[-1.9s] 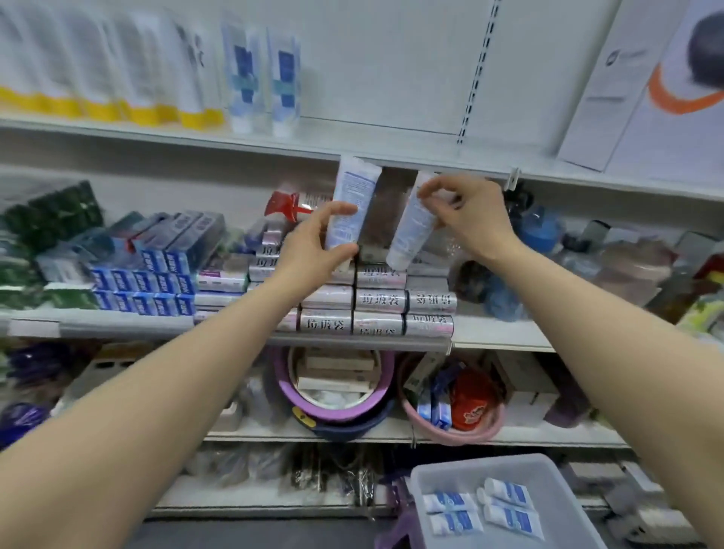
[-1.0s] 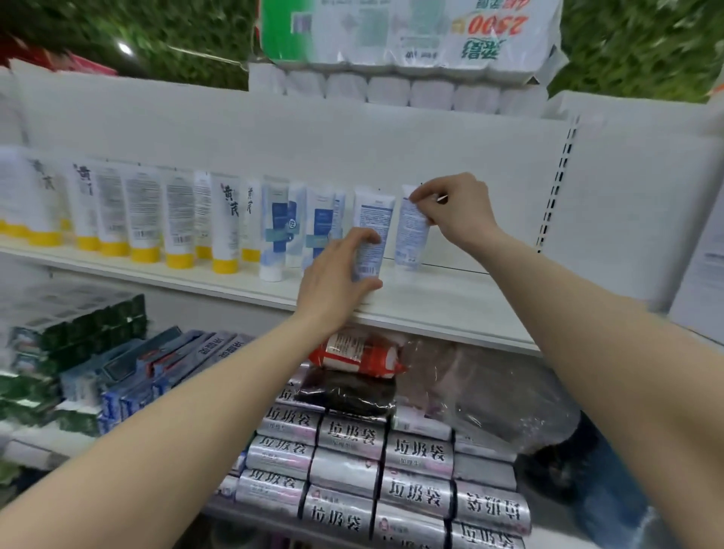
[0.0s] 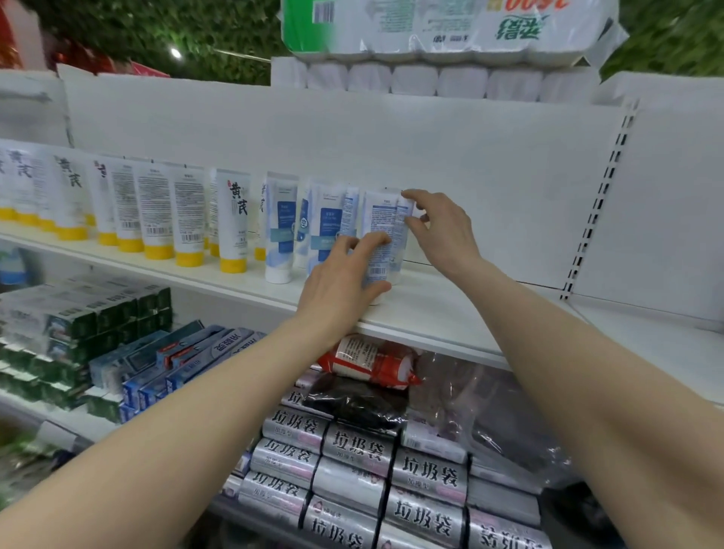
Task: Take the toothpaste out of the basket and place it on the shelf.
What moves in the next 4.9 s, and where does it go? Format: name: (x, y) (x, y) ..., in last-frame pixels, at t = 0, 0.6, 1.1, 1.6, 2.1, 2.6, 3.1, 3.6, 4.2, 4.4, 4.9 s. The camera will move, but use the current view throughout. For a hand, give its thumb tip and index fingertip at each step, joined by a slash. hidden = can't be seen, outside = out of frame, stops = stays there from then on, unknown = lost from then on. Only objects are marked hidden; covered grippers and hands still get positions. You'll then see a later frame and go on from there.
white and blue toothpaste tube: outside outside outside outside outside outside outside outside outside (410, 483) (404, 268)
white and blue toothpaste tube: hidden hidden outside outside outside outside outside outside outside outside (524, 268)
left hand: (389, 282)/(385, 236) (407, 400)/(397, 337) outside outside outside outside outside outside outside outside/(431, 521) (410, 323)/(422, 281)
right hand: (410, 217)/(404, 196) (500, 388)/(503, 349) outside outside outside outside outside outside outside (664, 532)/(604, 489) (590, 219)/(542, 212)

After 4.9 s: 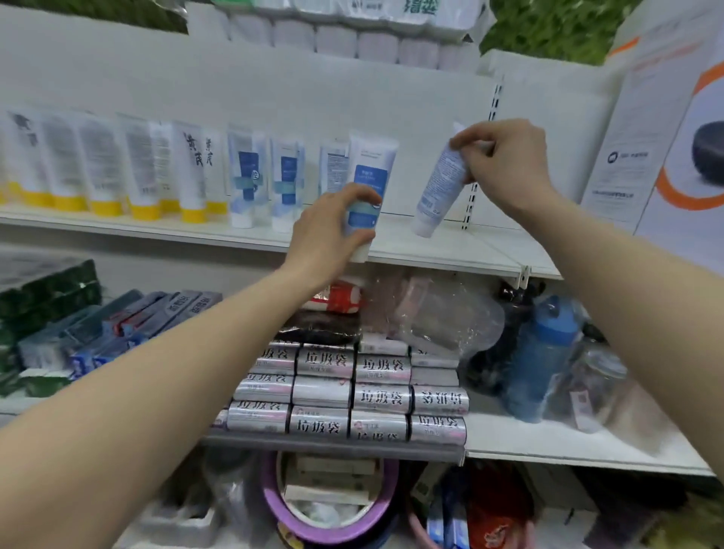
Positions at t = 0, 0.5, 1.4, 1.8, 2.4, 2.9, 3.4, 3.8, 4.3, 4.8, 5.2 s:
white and blue toothpaste tube: (366, 192) (382, 187) stops
white and blue toothpaste tube: (443, 185) (408, 178) (401, 182) stops
white and blue toothpaste tube: outside outside outside outside outside outside outside outside outside outside (529, 496)
white and blue toothpaste tube: outside outside outside outside outside outside outside outside outside outside (614, 523)
left hand: (374, 232)/(380, 201) (388, 220)/(393, 195) (386, 221)/(392, 194) (378, 240)/(381, 204) (473, 430)/(477, 397) outside outside outside outside outside (534, 528)/(540, 495)
right hand: (478, 152)/(450, 150) (422, 153)/(407, 154) (400, 163)/(392, 169) (442, 192)/(437, 171) (537, 443)/(530, 412) outside outside outside outside outside (627, 516)/(614, 473)

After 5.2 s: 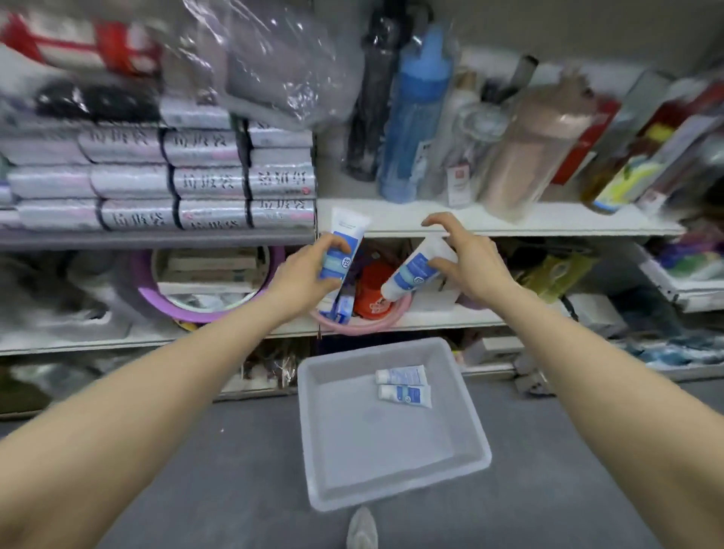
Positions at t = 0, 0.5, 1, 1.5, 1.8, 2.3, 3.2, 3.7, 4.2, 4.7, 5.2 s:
white and blue toothpaste tube: (338, 257) outside outside outside outside outside stops
white and blue toothpaste tube: (414, 271) outside outside outside outside outside stops
white and blue toothpaste tube: (402, 376) (402, 376) (402, 376) (402, 376) (402, 376) (402, 376) (402, 376) (402, 376) (402, 376) (408, 369) (389, 365)
white and blue toothpaste tube: (405, 395) (405, 395) (405, 395) (405, 395) (405, 395) (405, 395) (405, 395) (405, 395) (405, 395) (404, 404) (418, 406)
left hand: (339, 283)/(347, 254) outside outside outside outside outside (381, 197)/(389, 162) (376, 356)/(386, 337) (376, 390)/(391, 374) (377, 396)/(397, 379) (363, 394)/(377, 381)
right hand: (430, 264)/(428, 228) outside outside outside outside outside (457, 164)/(447, 138) (432, 354)/(426, 338) (424, 398)/(421, 384) (415, 406)/(419, 392) (426, 404)/(431, 404)

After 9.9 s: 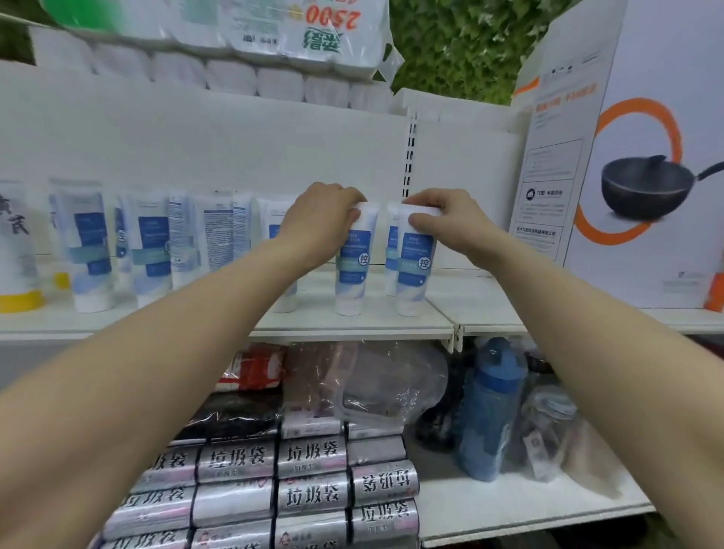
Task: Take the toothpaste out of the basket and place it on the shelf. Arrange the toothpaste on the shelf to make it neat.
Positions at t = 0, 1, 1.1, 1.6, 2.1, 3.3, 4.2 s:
white and blue toothpaste tube: (347, 222) (347, 222) (347, 222) (362, 218) (362, 215) (339, 234) (339, 234)
left hand: (351, 203)/(359, 197) (355, 170)/(359, 169) (350, 180)/(359, 181) (359, 200)/(357, 201) (356, 200)/(356, 201) (304, 169)/(309, 174) (352, 190)/(363, 185)
right hand: (417, 219)/(402, 208) (402, 195)/(398, 194) (400, 200)/(397, 197) (392, 205)/(387, 205) (395, 205)/(388, 207) (350, 178)/(340, 179) (392, 201)/(393, 207)

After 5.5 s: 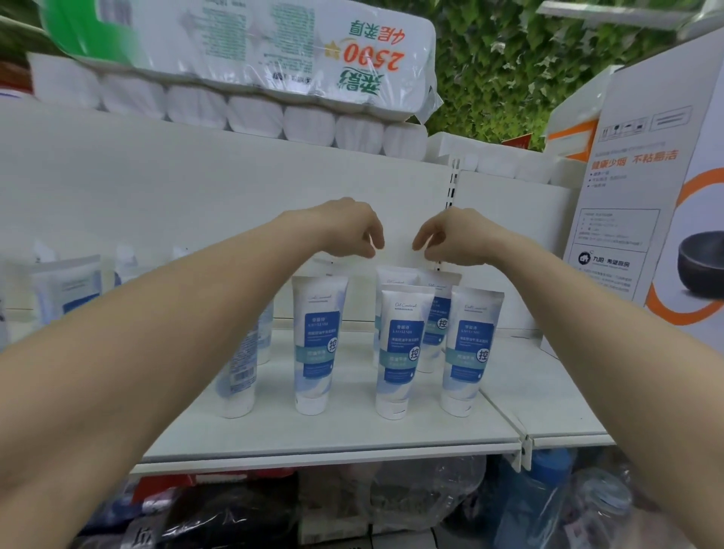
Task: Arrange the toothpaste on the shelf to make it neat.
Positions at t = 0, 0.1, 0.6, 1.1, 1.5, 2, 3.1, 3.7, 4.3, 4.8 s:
white and blue toothpaste tube: (240, 368) (240, 368) (240, 368) (240, 368) (240, 368) (240, 368) (232, 359) (247, 343) stops
white and blue toothpaste tube: hidden hidden (265, 290) (266, 305) (275, 300) (276, 304) (276, 304) (276, 304) hidden hidden
white and blue toothpaste tube: (318, 344) (318, 344) (318, 344) (318, 344) (318, 344) (318, 344) (318, 343) (319, 347) (302, 360) (302, 360)
white and blue toothpaste tube: hidden hidden (335, 270) (328, 271) (321, 270) (322, 269) hidden hidden hidden hidden
white and blue toothpaste tube: (70, 292) (70, 292) (70, 292) (70, 292) (70, 292) (70, 292) (70, 292) (30, 331) outside outside
left hand: (373, 250)/(381, 245) (354, 237)/(364, 235) (262, 234)/(279, 250) (269, 256)/(267, 258) (255, 254)/(268, 251) (260, 240)/(275, 236) (233, 294)/(264, 287) (249, 286)/(268, 245) (52, 239)/(99, 243) (39, 258)/(90, 256)
right hand: (428, 253)/(413, 250) (401, 241)/(390, 238) (349, 253)/(314, 270) (327, 270)/(326, 265) (325, 269)/(326, 266) (330, 260)/(321, 255) (310, 306)/(302, 280) (301, 303)/(289, 280) (122, 271)/(126, 264) (127, 292)/(133, 274)

